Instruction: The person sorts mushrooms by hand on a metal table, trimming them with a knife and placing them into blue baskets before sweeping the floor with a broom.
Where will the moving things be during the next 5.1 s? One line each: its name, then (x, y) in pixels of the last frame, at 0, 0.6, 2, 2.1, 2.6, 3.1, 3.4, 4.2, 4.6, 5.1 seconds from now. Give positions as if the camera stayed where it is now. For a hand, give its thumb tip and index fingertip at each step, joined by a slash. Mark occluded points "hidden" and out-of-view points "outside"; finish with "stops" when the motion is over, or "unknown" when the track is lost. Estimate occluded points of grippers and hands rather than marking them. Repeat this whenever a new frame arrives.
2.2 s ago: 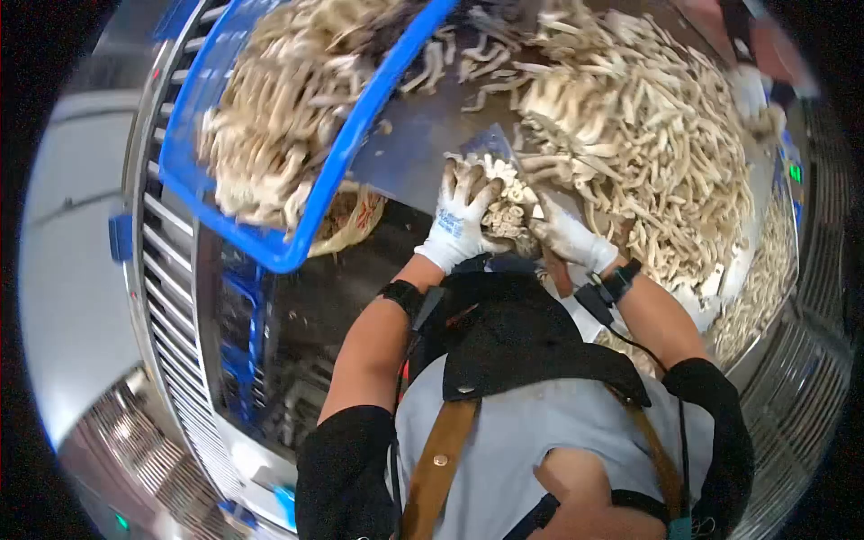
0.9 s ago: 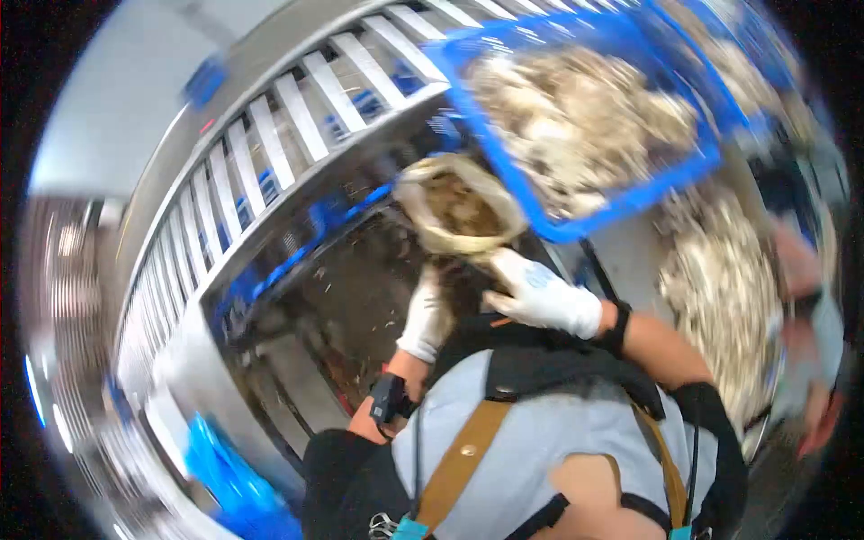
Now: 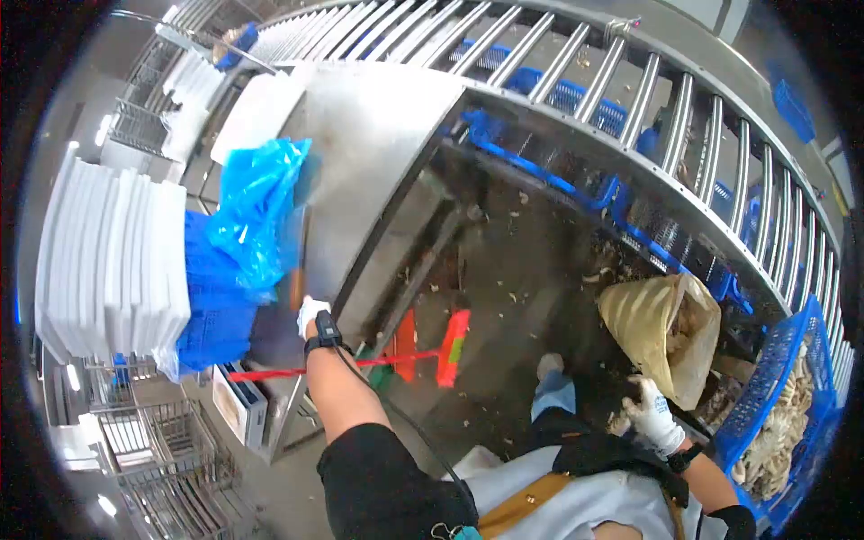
left hand: (318, 305)/(304, 297) (599, 417)/(599, 402) unknown
right hand: (627, 402)/(632, 380) (672, 487)/(673, 479) outside outside outside outside outside outside outside outside

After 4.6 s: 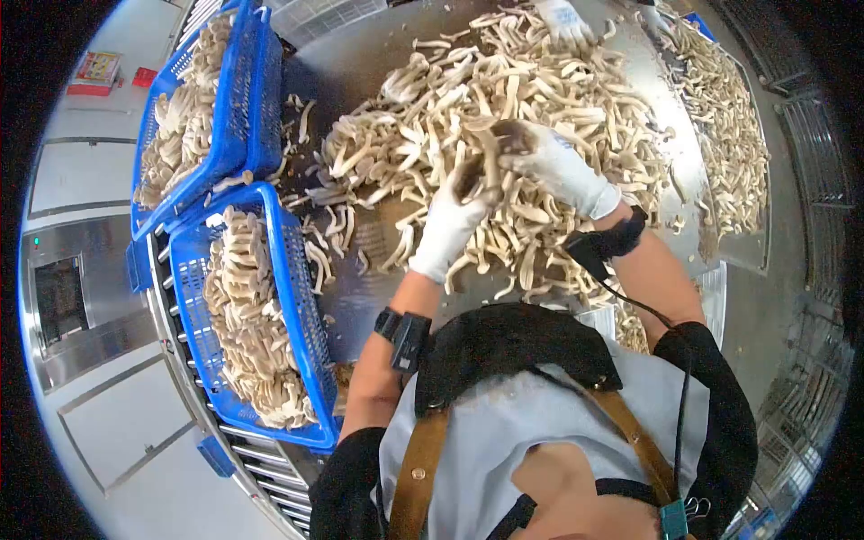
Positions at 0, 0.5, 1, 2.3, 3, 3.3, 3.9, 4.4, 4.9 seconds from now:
pile of loose cut mushrooms: (506, 142) (519, 145) (532, 170) (538, 111) (551, 123) (555, 110) (568, 118) (568, 118) (579, 132)
small mushroom cluster: hidden hidden hidden (357, 123) (380, 223) (375, 169) (422, 206) (411, 180) hidden
left hand: (486, 189)/(465, 160) (494, 195)/(486, 177) (486, 185)/(463, 178) (357, 125)/(344, 104) (352, 209)/(340, 211) (359, 206)/(352, 199) (425, 257)/(402, 216) (378, 198)/(369, 179) (546, 279)/(537, 236)
right hand: (512, 154)/(497, 127) (505, 178)/(502, 155) (642, 306)/(640, 294) (510, 125)/(507, 102) (425, 262)/(424, 258) (467, 170)/(464, 150) (453, 245)/(434, 206) (438, 196)/(434, 178) (479, 136)/(489, 104)

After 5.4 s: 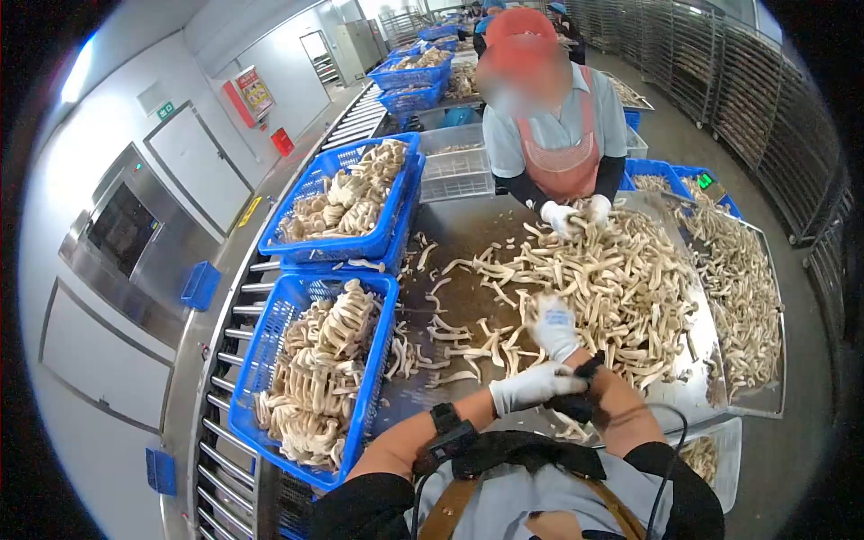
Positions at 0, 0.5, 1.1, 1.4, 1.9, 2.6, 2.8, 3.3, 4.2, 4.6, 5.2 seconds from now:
left hand: (582, 388)/(583, 391) (564, 416)/(572, 414) (536, 414)/(549, 415) (451, 392)/(449, 381) (472, 354)/(455, 343) (461, 343)/(436, 326) (469, 311)/(465, 306) (491, 324)/(492, 315) (482, 365)/(469, 346) (462, 327)/(453, 319) (516, 377)/(522, 360)
right hand: (528, 316)/(537, 302) (498, 331)/(494, 320) (495, 338)/(493, 331) (528, 361)/(526, 348) (506, 362)/(503, 333) (497, 287)/(501, 273) (486, 298)/(484, 289) (519, 318)/(519, 309) (663, 402)/(662, 392) (558, 438)/(551, 426) (545, 381)/(547, 378)

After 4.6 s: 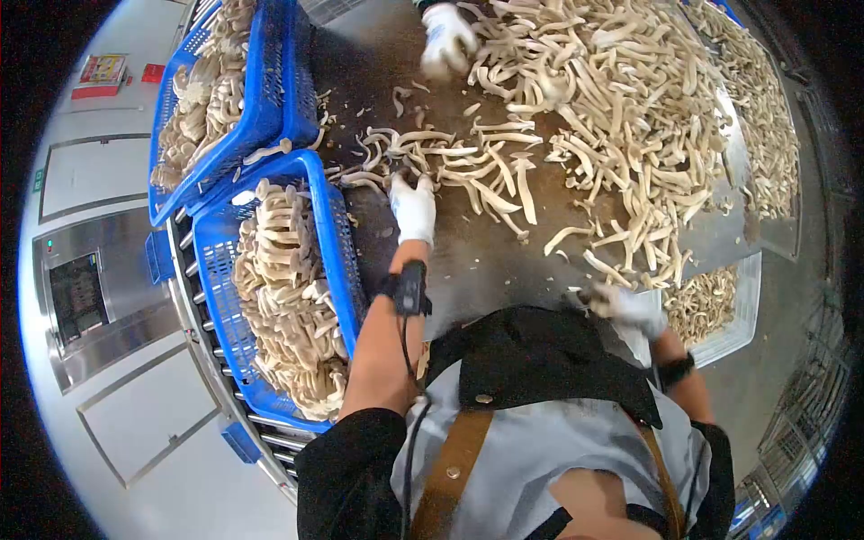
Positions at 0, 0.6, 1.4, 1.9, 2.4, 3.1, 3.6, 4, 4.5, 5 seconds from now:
blue plastic basket: (277, 290) (277, 290) (277, 290) (277, 290) (277, 290) (277, 290) (277, 290) (277, 290) (298, 300) (362, 304)
heap of untrimmed mushroom clusters: (286, 300) (286, 300) (286, 300) (286, 300) (286, 300) (286, 300) (286, 300) (286, 300) (303, 292) (370, 281)
pile of loose cut mushrooms: (621, 115) (621, 115) (632, 103) (619, 106) (619, 106) (619, 106) (623, 57) (611, 72) stops
left hand: (433, 175)/(416, 166) (539, 241)/(541, 212) (530, 102)/(498, 77) (560, 182)/(552, 163) (502, 168)/(495, 156) (510, 267)/(484, 207) (541, 82)/(528, 70) (338, 297)/(313, 283) (327, 427)/(327, 415) (339, 459)/(330, 451)
right hand: (601, 300)/(588, 281) (579, 237)/(580, 231) (614, 184)/(614, 164) (623, 157)/(621, 133) (591, 199)/(597, 189) (570, 301)/(561, 282) (576, 100)/(560, 78) (606, 201)/(598, 175) (421, 345)/(404, 341) (448, 360)/(449, 345)

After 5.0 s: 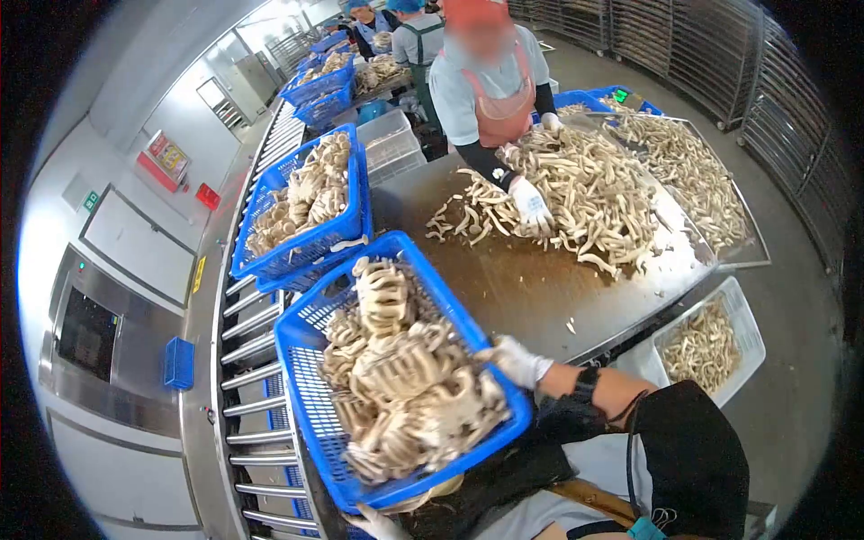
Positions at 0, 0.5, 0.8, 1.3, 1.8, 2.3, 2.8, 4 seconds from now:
blue plastic basket: (401, 378) (499, 282) (518, 189) (415, 152) (385, 144) (429, 133) (432, 104) outside
heap of untrimmed mushroom clusters: (405, 378) (522, 299) (553, 207) (485, 249) (480, 264) stops
left hand: (360, 504)/(349, 504) (433, 408)/(420, 397) (479, 333)/(474, 326) (320, 331)/(327, 324) (371, 254)/(371, 248) (376, 299)/(367, 292) (470, 351)/(462, 337) outside
right hand: (479, 359)/(478, 357) (586, 239)/(583, 228) (567, 139)/(570, 129) (461, 141)/(475, 121) (438, 153)/(448, 141) (500, 124)/(497, 102) (527, 99)/(526, 75) (293, 481)/(263, 482)

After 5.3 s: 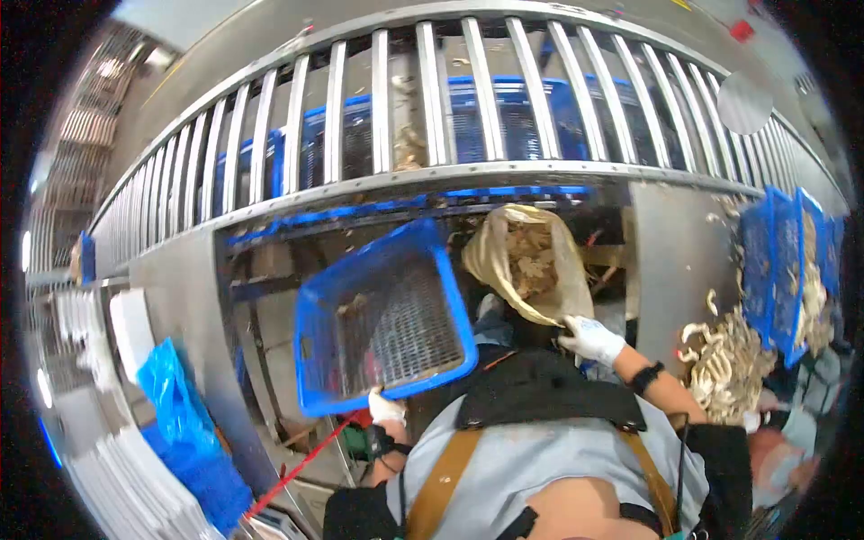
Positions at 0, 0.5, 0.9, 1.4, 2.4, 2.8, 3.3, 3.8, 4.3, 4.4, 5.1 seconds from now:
blue plastic basket: (382, 320) (389, 332) (411, 309) (379, 288) (298, 280) (335, 222) (328, 144) hidden hidden hidden hidden
yellowish sack of trimmings: (529, 263) (544, 263) (585, 274) (539, 247) (486, 278) (498, 257) (521, 251) (641, 331) stops
left hand: (377, 384)/(383, 384) (377, 384)/(384, 389) (386, 343)/(390, 346) (350, 358)/(341, 351) (327, 352)/(324, 352) (340, 262)/(341, 263) (426, 290)/(423, 288) (662, 367)/(663, 354) (718, 369)/(701, 379) (719, 366)/(702, 380) (697, 421)/(695, 425)
right hand: (561, 341)/(564, 320) (578, 332)/(583, 318) (580, 347)/(583, 337) (469, 228)/(473, 217) (433, 205)/(431, 191) (487, 204)/(485, 188) (518, 306)/(517, 289) (638, 449)/(645, 442) (704, 387)/(704, 386) (712, 380)/(711, 382) (684, 433)/(697, 428)

